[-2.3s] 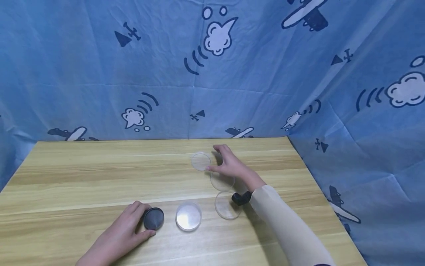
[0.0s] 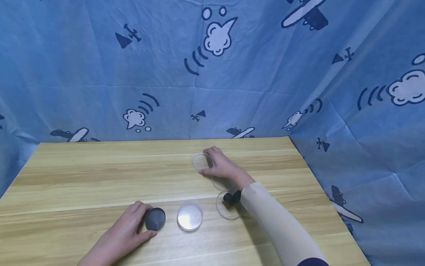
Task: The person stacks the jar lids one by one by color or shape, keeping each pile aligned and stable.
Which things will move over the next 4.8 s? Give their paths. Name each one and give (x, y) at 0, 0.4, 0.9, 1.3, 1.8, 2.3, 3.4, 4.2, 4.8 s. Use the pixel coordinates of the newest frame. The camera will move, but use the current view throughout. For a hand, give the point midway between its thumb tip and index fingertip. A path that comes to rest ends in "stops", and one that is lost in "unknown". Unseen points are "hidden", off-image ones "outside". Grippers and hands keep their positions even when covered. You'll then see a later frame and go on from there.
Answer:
small clear round lid: (202, 163) (202, 163) (202, 163) (202, 163) (198, 172) (195, 183) (193, 204) (190, 213) (190, 214)
right hand: (209, 161) (209, 161) (209, 162) (210, 163) (205, 171) (201, 182) (199, 205) (196, 215) (196, 215)

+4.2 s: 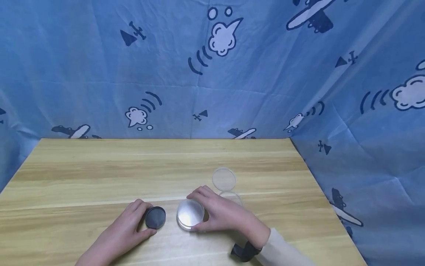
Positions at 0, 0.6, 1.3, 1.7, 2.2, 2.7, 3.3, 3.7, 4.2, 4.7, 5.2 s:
large clear round lid: (230, 202) (230, 202) (230, 202) (230, 202) (230, 202) (230, 202) (230, 202) (230, 202) (230, 205) (230, 206) (231, 212)
right hand: (197, 215) (197, 215) (197, 215) (197, 214) (197, 213) (198, 212) (230, 189) (240, 199) (238, 204) (237, 205) (238, 211)

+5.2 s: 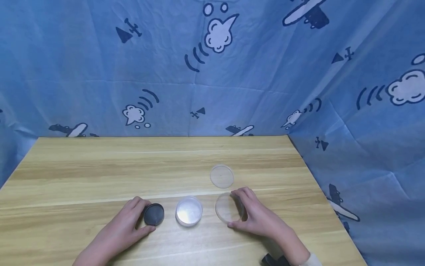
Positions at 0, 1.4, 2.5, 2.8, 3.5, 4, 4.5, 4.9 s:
right hand: (236, 208) (236, 212) (241, 181) (236, 177) (229, 176) stops

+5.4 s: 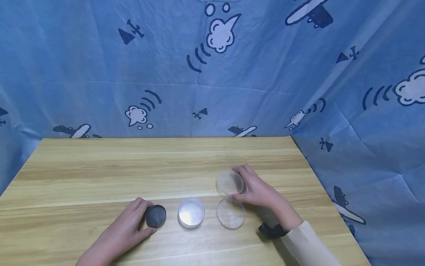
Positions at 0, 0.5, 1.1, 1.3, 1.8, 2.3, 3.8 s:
large clear round lid: (230, 183) (234, 197) (232, 208) (232, 210) stops
right hand: (238, 182) (241, 195) (239, 207) (238, 209) stops

